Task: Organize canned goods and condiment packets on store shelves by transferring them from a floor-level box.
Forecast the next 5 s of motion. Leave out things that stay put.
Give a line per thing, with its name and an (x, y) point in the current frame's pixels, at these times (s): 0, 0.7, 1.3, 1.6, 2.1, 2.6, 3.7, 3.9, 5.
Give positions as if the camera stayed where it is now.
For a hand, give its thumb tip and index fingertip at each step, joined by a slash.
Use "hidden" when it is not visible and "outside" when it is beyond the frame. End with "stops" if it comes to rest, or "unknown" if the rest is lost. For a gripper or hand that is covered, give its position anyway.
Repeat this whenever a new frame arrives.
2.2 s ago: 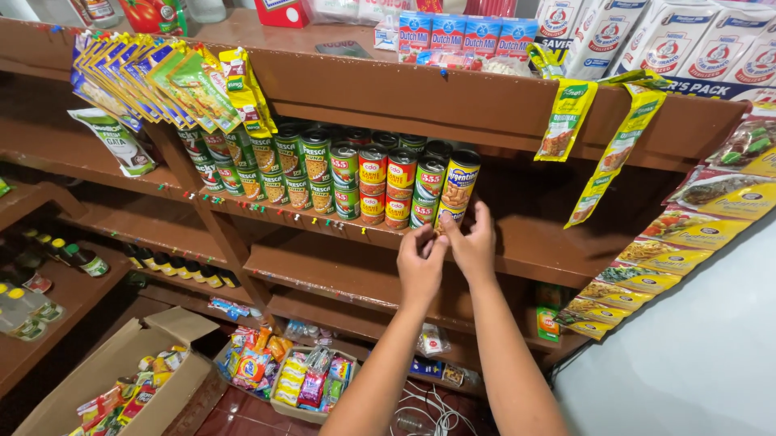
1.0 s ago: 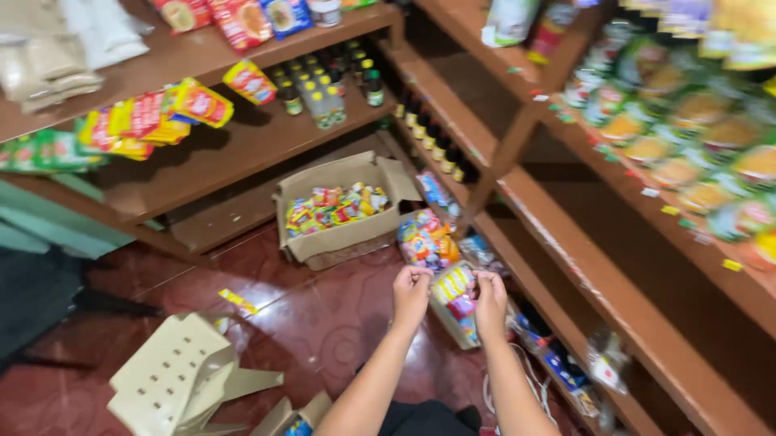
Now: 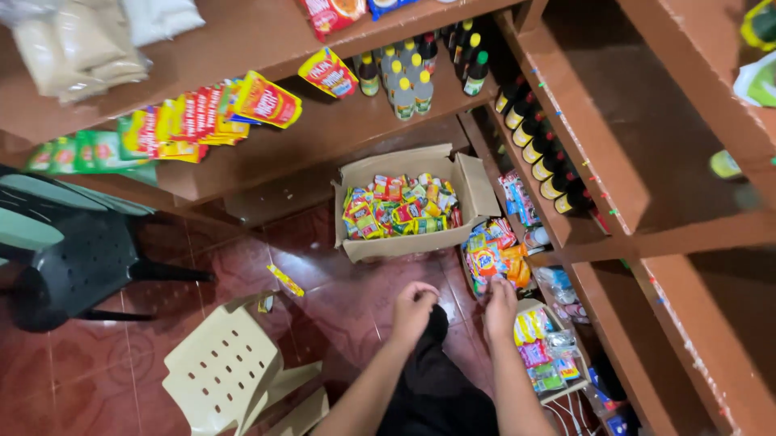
yellow Argentina corned beef can: hidden hidden (419, 177) (419, 188) (409, 186) (399, 184) (398, 188) (400, 187) (386, 172)
yellow Argentina corned beef can: hidden hidden hidden hidden hidden hidden (420, 200) (424, 202) (405, 172)
left hand: (433, 294)/(436, 292) (392, 208)/(390, 205) (415, 192)/(413, 184) (412, 196)/(416, 180) (405, 194)/(409, 182) (397, 194)/(399, 178) (401, 196)/(400, 182) (401, 197)/(401, 181) (377, 169)/(382, 157)
right hand: (496, 280)/(489, 280) (480, 207)/(468, 208) (438, 191)/(436, 189) (439, 194)/(441, 190) (443, 201)/(443, 195) (441, 201)/(445, 197) (423, 191)/(424, 193) (416, 199)/(421, 191) (402, 185)/(399, 164)

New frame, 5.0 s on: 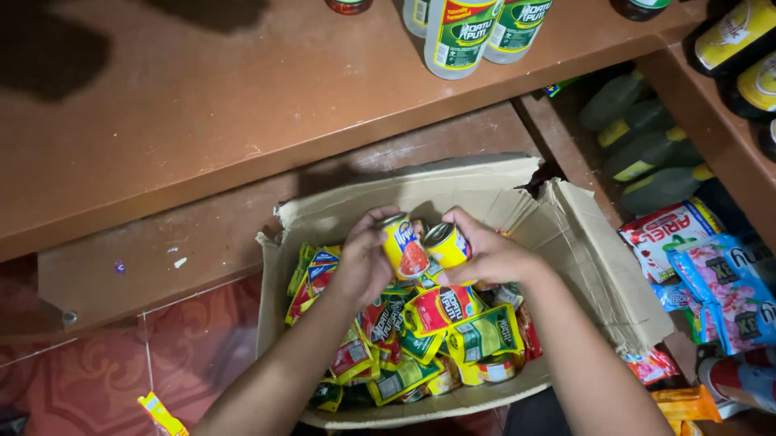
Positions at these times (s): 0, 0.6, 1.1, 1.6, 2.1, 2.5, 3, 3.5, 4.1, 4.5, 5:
yellow Argentina corned beef can: (404, 246) (377, 231) (403, 232) (415, 219) (410, 216) (415, 219) (427, 210) (438, 198) (448, 190) (499, 171) hidden
yellow Argentina corned beef can: (449, 248) (437, 258) (442, 288) (444, 272) (438, 273) (440, 278) (442, 275) (443, 261) (445, 258) (465, 263) hidden
left hand: (382, 238)/(393, 211) (377, 205)/(369, 198) (405, 223)/(392, 196) (419, 225)/(406, 202) (409, 228)/(415, 199) (416, 230)/(423, 202) (427, 237)/(429, 214) (425, 236)/(431, 231) (438, 225)/(443, 214) (463, 207)/(465, 198) unknown
right hand: (443, 282)/(434, 228) (436, 260)/(416, 232) (417, 266)/(402, 241) (441, 233)/(416, 241) (441, 235)/(418, 228) (439, 236)/(414, 232) (447, 232)/(419, 225) (451, 218)/(432, 217) (458, 214)/(442, 209) (494, 209)/(481, 187) unknown

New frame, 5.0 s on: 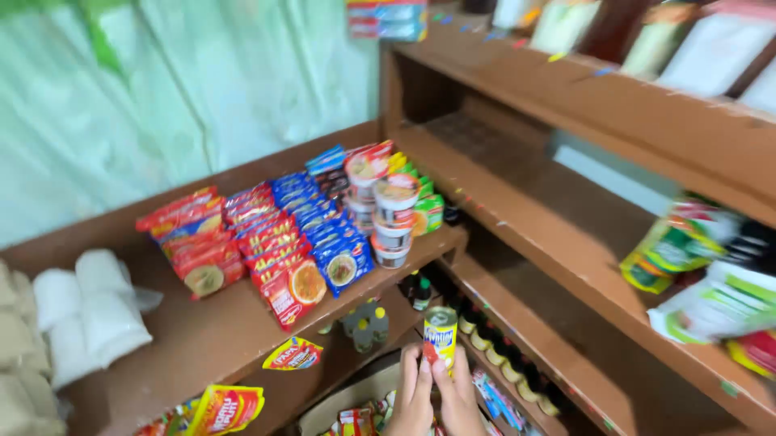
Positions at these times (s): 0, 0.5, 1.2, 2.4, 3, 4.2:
yellow Argentina corned beef can: (439, 338) (570, 377) hidden hidden hidden hidden
yellow Argentina corned beef can: (427, 419) outside hidden hidden hidden hidden
left hand: (424, 360)/(430, 346) (533, 413)/(542, 377) unknown
right hand: (438, 361)/(432, 349) outside/(553, 391) unknown

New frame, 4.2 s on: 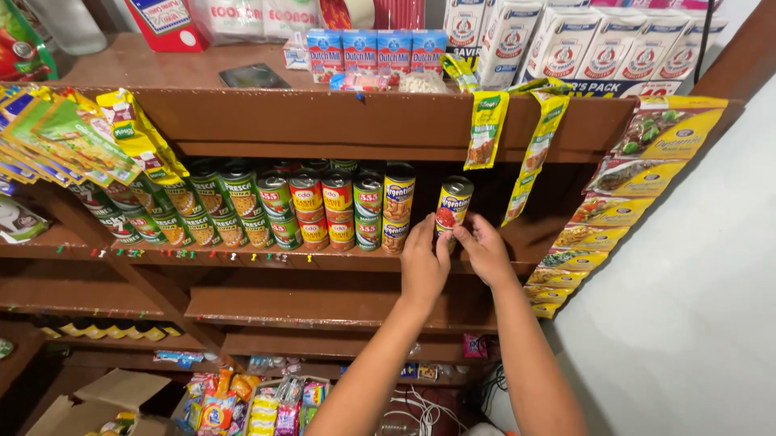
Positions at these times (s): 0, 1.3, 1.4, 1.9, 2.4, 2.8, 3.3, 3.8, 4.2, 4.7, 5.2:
left hand: (444, 232)/(432, 214) (389, 256)/(375, 245) (389, 256)/(375, 245) (389, 258)/(377, 245) (388, 259)/(378, 246) (380, 268)/(374, 252) (333, 355)/(331, 352) (202, 433)/(199, 427) outside outside outside
right hand: (456, 227)/(454, 215) (411, 212)/(408, 201) (410, 212)/(407, 198) (410, 217)/(407, 199) (413, 214)/(409, 201) (425, 215)/(425, 201) (362, 334)/(354, 335) (223, 402)/(218, 398) outside outside outside

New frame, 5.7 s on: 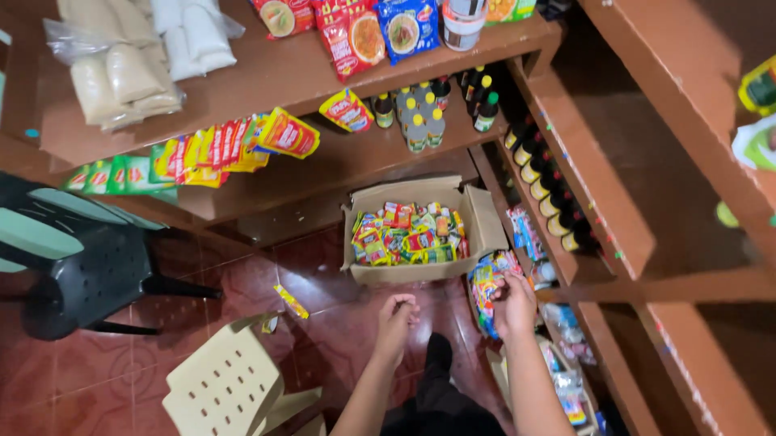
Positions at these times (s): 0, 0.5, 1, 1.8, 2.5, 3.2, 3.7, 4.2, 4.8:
white and yellow Century tuna can: hidden hidden hidden hidden hidden (439, 178) (402, 185) (408, 202) (404, 206)
left hand: (410, 304)/(413, 299) (409, 230)/(412, 228) (413, 212)/(415, 211) (433, 236)/(433, 236) (434, 182)/(431, 171) (440, 189)/(433, 177) (412, 189)/(404, 181) (414, 208)/(408, 199) (410, 212)/(407, 202)
right hand: (508, 274)/(507, 272) (501, 222)/(498, 231) (464, 223)/(465, 220) (433, 208)/(450, 204) (434, 205)/(450, 203) (437, 207)/(448, 208) (433, 201)/(451, 194) (439, 206)/(442, 197) (438, 203)/(447, 200)

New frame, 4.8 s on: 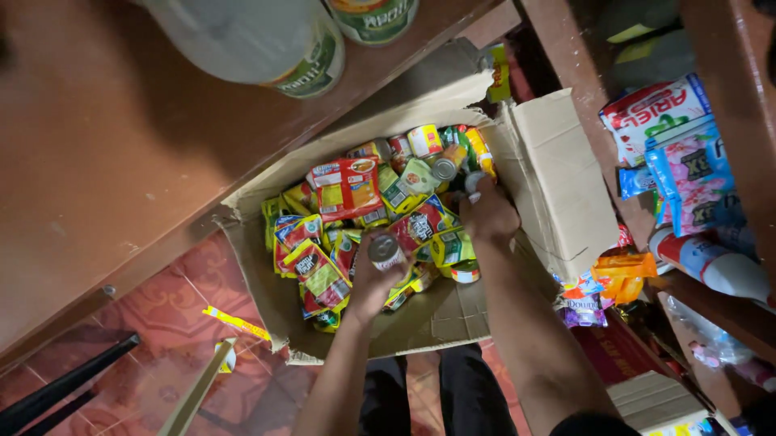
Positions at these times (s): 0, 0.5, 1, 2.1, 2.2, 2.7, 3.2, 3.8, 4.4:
white and yellow Century tuna can: (386, 252) (374, 267) (369, 317) hidden hidden hidden hidden hidden hidden
white and yellow Century tuna can: (477, 185) (464, 199) (454, 329) hidden hidden hidden hidden hidden hidden
left hand: (403, 268)/(391, 236) (392, 281)/(379, 252) (378, 303)/(393, 264) unknown
right hand: (463, 200)/(482, 187) (463, 216)/(480, 216) (500, 339)/(515, 318) unknown

